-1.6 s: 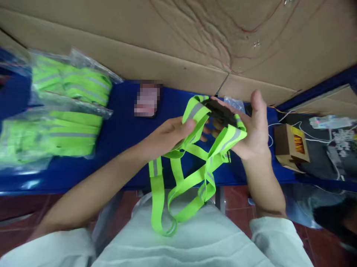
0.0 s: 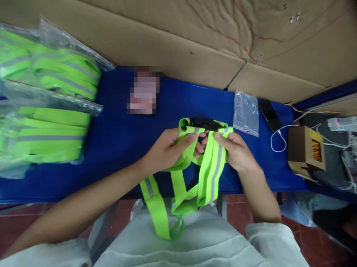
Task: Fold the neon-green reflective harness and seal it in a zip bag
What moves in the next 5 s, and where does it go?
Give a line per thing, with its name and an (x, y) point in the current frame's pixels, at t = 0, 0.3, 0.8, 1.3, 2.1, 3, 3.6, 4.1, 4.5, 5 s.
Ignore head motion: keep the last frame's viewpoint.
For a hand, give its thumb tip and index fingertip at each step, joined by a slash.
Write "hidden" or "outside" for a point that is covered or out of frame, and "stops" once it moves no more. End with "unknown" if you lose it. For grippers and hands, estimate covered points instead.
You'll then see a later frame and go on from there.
neon-green reflective harness: (204, 165) (203, 166) (196, 165) (194, 171) (199, 157) (203, 163) (201, 168) (196, 167) (199, 165) (203, 168)
left hand: (203, 134)/(205, 142) (204, 135)/(206, 137) (205, 148)/(199, 147) (212, 162)/(208, 152) (212, 177)/(214, 163) (207, 175)/(208, 172) (204, 182)/(207, 179) (203, 176)/(206, 173) (203, 176)/(207, 173) (203, 184)/(208, 181)
right hand: (215, 133)/(206, 134) (215, 129)/(210, 134) (208, 137)/(203, 140) (204, 146)/(195, 147) (217, 136)/(223, 152) (216, 140)/(205, 134) (210, 143)/(202, 143) (208, 162)/(197, 139) (208, 168)/(198, 136) (222, 155)/(214, 133)

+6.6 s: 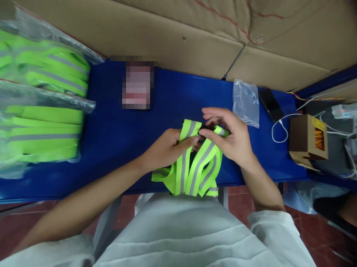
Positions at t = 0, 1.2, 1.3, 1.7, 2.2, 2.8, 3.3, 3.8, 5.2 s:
neon-green reflective harness: (195, 165) (188, 155) (187, 154) (190, 156) (199, 160) (188, 156) (188, 157) (190, 157) (197, 156)
left hand: (202, 139)/(199, 147) (184, 117)/(194, 123) (187, 118)/(196, 125) (191, 128)/(197, 137) (192, 131)/(193, 140) (189, 124)/(194, 136) (198, 140)/(199, 139) (201, 145)/(203, 143) (202, 163)/(200, 167)
right hand: (202, 133)/(204, 113) (202, 127)/(196, 129) unknown

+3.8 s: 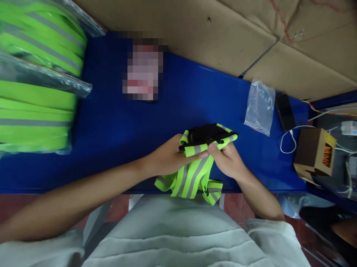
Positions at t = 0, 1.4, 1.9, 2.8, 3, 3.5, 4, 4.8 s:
neon-green reflective harness: (198, 163) (205, 163) (199, 167) (207, 155) (208, 157) (205, 157) (200, 157) (194, 154)
left hand: (212, 153)/(213, 149) (210, 172)/(206, 174) (207, 165)/(211, 160) (219, 172)/(219, 169) (221, 175)/(224, 177) (208, 182)/(214, 185) (204, 179)/(206, 184) (206, 172)/(207, 168)
right hand: (207, 144)/(203, 149) (209, 135)/(203, 135) (194, 165)/(192, 135) (215, 135)/(217, 142) (217, 136)/(215, 147) (218, 136)/(212, 150) (208, 136)/(201, 138) (195, 156)/(193, 138)

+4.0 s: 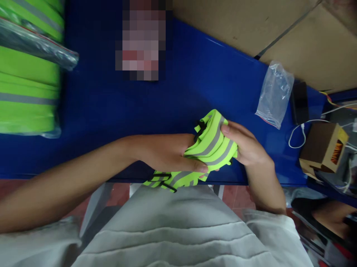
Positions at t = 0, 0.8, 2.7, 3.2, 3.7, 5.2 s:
neon-green reflective harness: (208, 148) (201, 144) (205, 150) (204, 147) (205, 150) (274, 119)
left hand: (212, 172)/(214, 177) (214, 164)/(214, 160) (207, 170)/(204, 171) (210, 166)/(209, 165) (219, 174)/(216, 166) (219, 142)/(215, 133)
right hand: (220, 125)/(208, 127) (202, 146)/(199, 127) (198, 169)/(203, 116) (196, 160)/(202, 117) (203, 152)/(207, 117) (303, 128)/(279, 99)

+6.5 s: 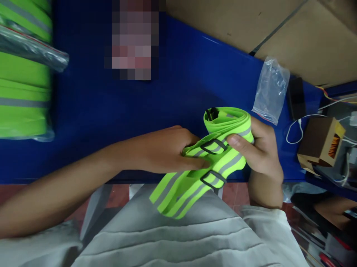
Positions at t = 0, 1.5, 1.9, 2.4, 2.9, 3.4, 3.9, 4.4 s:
neon-green reflective harness: (215, 152) (214, 139) (212, 138) (217, 133) (218, 133) (214, 131) (218, 131) (217, 137)
left hand: (213, 165)/(204, 165) (217, 160)/(214, 161) (213, 164)/(213, 163) (212, 154)/(213, 147) (216, 164)/(214, 160) (220, 165)/(216, 159) (222, 173)/(224, 164) (216, 157)/(213, 141)
right hand: (225, 138)/(223, 115) (209, 145)/(216, 104) (206, 142)/(221, 100) (209, 138)/(240, 90) (215, 135)/(238, 95) (208, 135)/(234, 92) (209, 133)/(237, 91) (224, 127)/(226, 102)

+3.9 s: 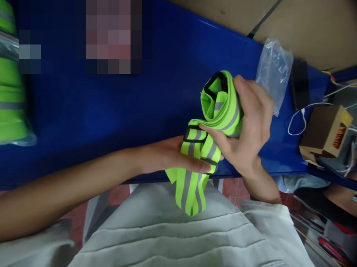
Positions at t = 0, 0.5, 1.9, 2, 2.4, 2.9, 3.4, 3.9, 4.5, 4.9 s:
neon-green reflective harness: (211, 126) (211, 133) (210, 133) (206, 131) (202, 137) (200, 143) (209, 135) (204, 143) (197, 144) (195, 140)
left hand: (217, 172)/(220, 162) (210, 154)/(208, 137) (215, 160)/(217, 136) (214, 144)/(214, 119) (212, 162)/(208, 157) (205, 162)/(203, 161) (203, 159)/(210, 145) (202, 168)/(203, 157) (198, 163)/(202, 156) (202, 159)/(204, 152)
right hand: (202, 129)/(229, 79) (218, 122)/(219, 93) (212, 127)/(225, 87) (209, 131)/(225, 87) (200, 132)/(209, 92) (207, 127)/(203, 110) (225, 118)/(217, 105) (230, 103)/(209, 114) (216, 109)/(207, 104) (186, 154)/(195, 105)

